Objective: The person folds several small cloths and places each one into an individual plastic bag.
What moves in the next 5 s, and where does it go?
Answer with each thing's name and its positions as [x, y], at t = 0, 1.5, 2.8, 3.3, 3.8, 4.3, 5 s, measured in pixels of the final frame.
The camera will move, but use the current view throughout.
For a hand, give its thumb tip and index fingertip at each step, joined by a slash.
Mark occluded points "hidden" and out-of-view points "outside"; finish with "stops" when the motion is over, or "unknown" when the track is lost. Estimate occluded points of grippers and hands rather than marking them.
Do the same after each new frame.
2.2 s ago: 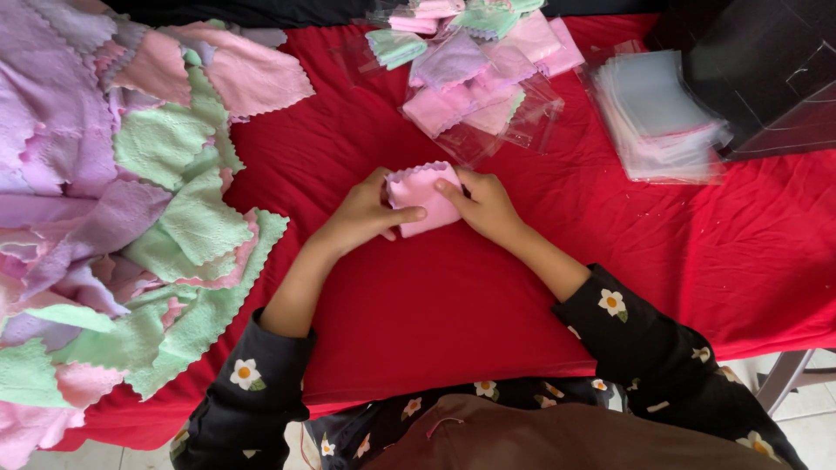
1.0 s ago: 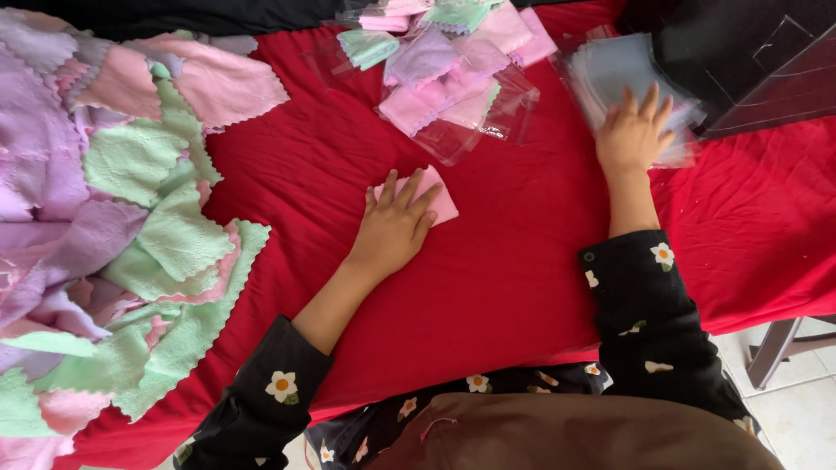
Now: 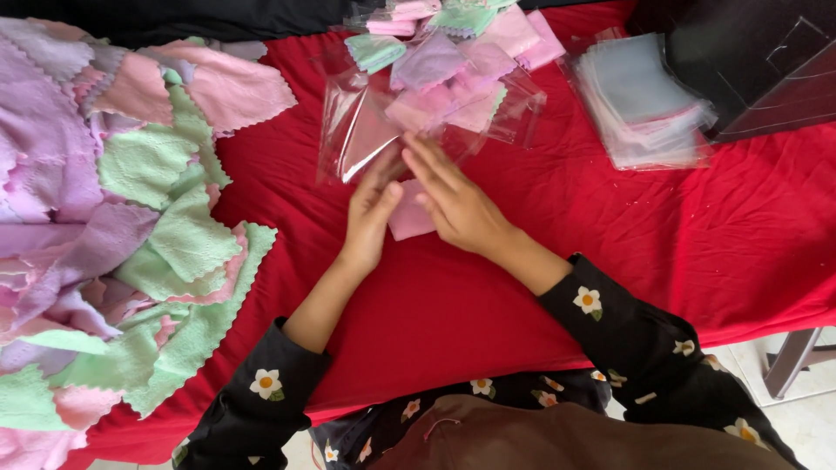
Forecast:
pink cloth: [410, 213] [410, 213] [428, 171] [421, 187] [444, 157] [449, 144] [421, 169]
clear plastic bag: [362, 128] [370, 156] [328, 136] [332, 127] [363, 140] [372, 150] [353, 162]
left hand: [402, 182]/[397, 149] [390, 170]/[385, 156] [348, 155]/[338, 147] [374, 163]/[367, 141] [401, 177]/[398, 149] [400, 172]/[411, 155] [401, 173]/[392, 142]
right hand: [416, 190]/[404, 152] [425, 176]/[431, 132] [436, 159]/[436, 152] [427, 176]/[424, 160] [458, 149]/[486, 112] [440, 166]/[446, 124] [437, 162]/[438, 152]

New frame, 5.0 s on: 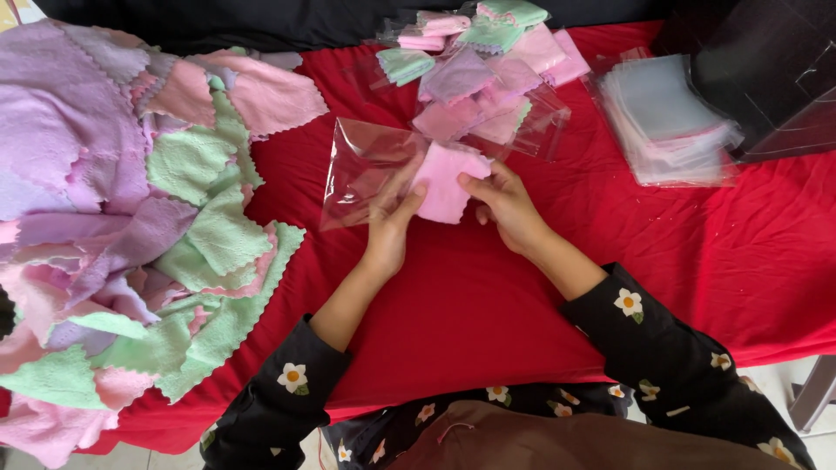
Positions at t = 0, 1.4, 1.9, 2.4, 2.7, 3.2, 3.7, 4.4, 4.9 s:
pink cloth: [447, 181] [433, 183] [430, 179] [426, 178] [426, 175] [421, 173] [385, 154] [474, 10] [474, 10]
clear plastic bag: [379, 172] [370, 149] [392, 144] [396, 152] [417, 165] [421, 173] [394, 161] [468, 11] [468, 11]
left hand: [425, 184]/[417, 154] [428, 187]/[422, 160] [439, 198]/[433, 169] [424, 190]/[425, 171] [450, 205]/[455, 186] [420, 187]/[427, 172] [393, 166]/[404, 166] [379, 168]/[408, 160] [244, 144]/[195, 128]
right hand: [461, 175]/[461, 165] [468, 169]/[433, 180] [468, 174]/[433, 180] [458, 193]/[466, 205] [459, 189]/[461, 198] [456, 192]/[451, 197] [471, 164]/[476, 151] [487, 155]/[500, 133] [466, 194]/[467, 168]

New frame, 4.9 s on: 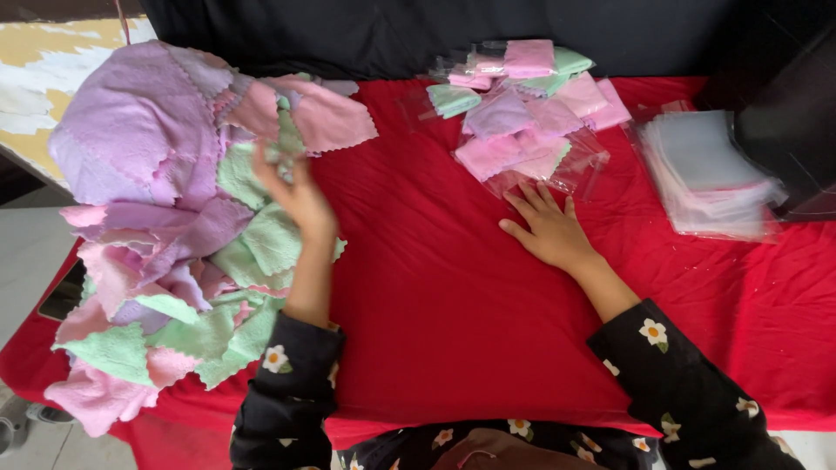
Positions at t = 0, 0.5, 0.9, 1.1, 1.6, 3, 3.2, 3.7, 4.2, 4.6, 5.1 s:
lavender and pink cloth: [144, 124] [144, 124] [141, 120] [144, 119] [309, 162] [471, 236] [466, 238] [459, 243] [460, 243] [488, 244] [492, 244]
bagged lavender cloth: [496, 114] [496, 114] [496, 114] [496, 114] [496, 114] [496, 114] [496, 114] [457, 91] [441, 101] stops
bagged pink cloth: [487, 154] [487, 154] [487, 154] [487, 154] [487, 154] [487, 154] [487, 154] [470, 130] stops
left hand: [306, 156]/[266, 139] [216, 154]/[151, 139] [205, 159]/[149, 144] [262, 159]/[207, 140] [447, 209]/[411, 164] [397, 246]/[392, 208] [403, 236]/[386, 207] [405, 225]/[387, 208] [398, 224]/[385, 199] [444, 216]/[426, 179] [464, 243]/[466, 215]
right hand: [502, 223]/[504, 199] [500, 221]/[501, 196] [500, 221]/[503, 193] [498, 222]/[500, 197] [497, 207]/[454, 235] [542, 261]/[539, 205] [524, 206]/[540, 170] [487, 145]/[473, 125] [489, 186]/[493, 146] [486, 204]/[456, 214] [463, 246]/[469, 208]

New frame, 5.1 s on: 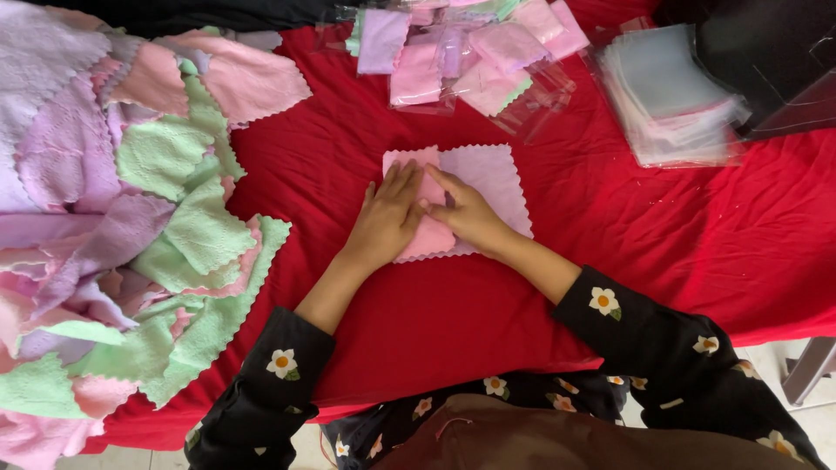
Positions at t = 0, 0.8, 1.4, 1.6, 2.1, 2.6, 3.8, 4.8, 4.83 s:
lavender and pink cloth: [455, 200] [453, 205] [430, 203] [422, 202] [415, 200] [413, 200] [415, 203] [435, 199] [434, 199]
left hand: [424, 204]/[423, 172] [448, 221]/[430, 172] [422, 193]/[425, 149] [406, 183]/[428, 161] [373, 163]/[398, 168] [365, 160]/[393, 166] [382, 232]/[406, 216] [411, 190]/[402, 167] [410, 188]/[401, 166]
right hand: [423, 207]/[426, 165] [493, 212]/[529, 215] [461, 214]/[460, 198] [437, 221]/[434, 219] [413, 242]/[402, 226] [405, 250]/[399, 251] [456, 202]/[420, 199] [450, 176]/[453, 179] [449, 175]/[452, 178]

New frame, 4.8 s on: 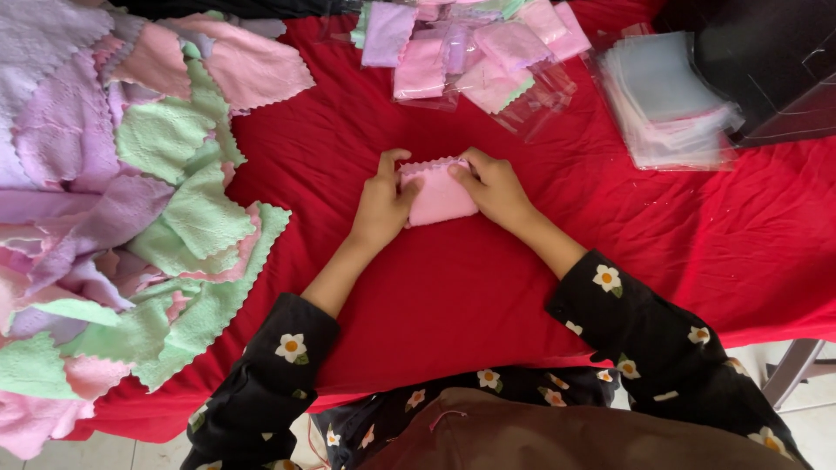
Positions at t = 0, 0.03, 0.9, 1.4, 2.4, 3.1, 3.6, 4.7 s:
lavender and pink cloth: [438, 192] [437, 191] [429, 185] [444, 185] [450, 186] [431, 189] [443, 190] [452, 169]
clear plastic bag: hidden hidden [662, 81] [662, 81] [561, 54] [354, 120] [352, 126] [361, 122]
left hand: [415, 182]/[407, 158] [413, 180]/[406, 156] [453, 193]/[463, 172] [457, 206]/[458, 170] [462, 209]/[460, 173] [382, 149]/[384, 140] [378, 146]/[376, 139] [391, 150]/[394, 141]
right hand: [454, 169]/[457, 173] [453, 168]/[455, 171] [451, 167]/[449, 162] [592, 98]/[602, 82] [542, 109]/[556, 64] [446, 181]/[450, 147] [451, 199]/[455, 179] [460, 157]/[455, 152]

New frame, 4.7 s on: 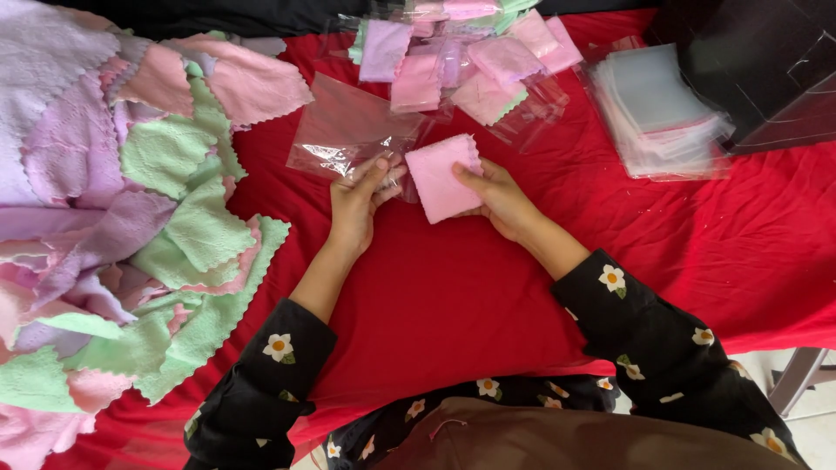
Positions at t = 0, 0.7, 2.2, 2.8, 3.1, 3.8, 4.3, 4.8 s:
lavender and pink cloth: [445, 178] [460, 161] [463, 155] [430, 181] [428, 171] [424, 171] [417, 174] [416, 168]
clear plastic bag: [355, 133] [373, 147] [384, 159] [362, 131] [374, 128] [380, 141] [382, 147] [394, 154]
left hand: [385, 160]/[388, 152] [418, 186]/[412, 160] [435, 190]/[421, 152] [427, 187]/[421, 163] [441, 195]/[432, 166] [433, 192]/[427, 168] [419, 178]/[412, 163] [435, 187]/[428, 169]
right hand: [453, 166]/[449, 161] [466, 155]/[471, 142] [484, 149]/[502, 127] [454, 170]/[431, 175] [475, 152]/[428, 167] [479, 153]/[424, 168] [465, 171]/[420, 173] [438, 193]/[443, 199]

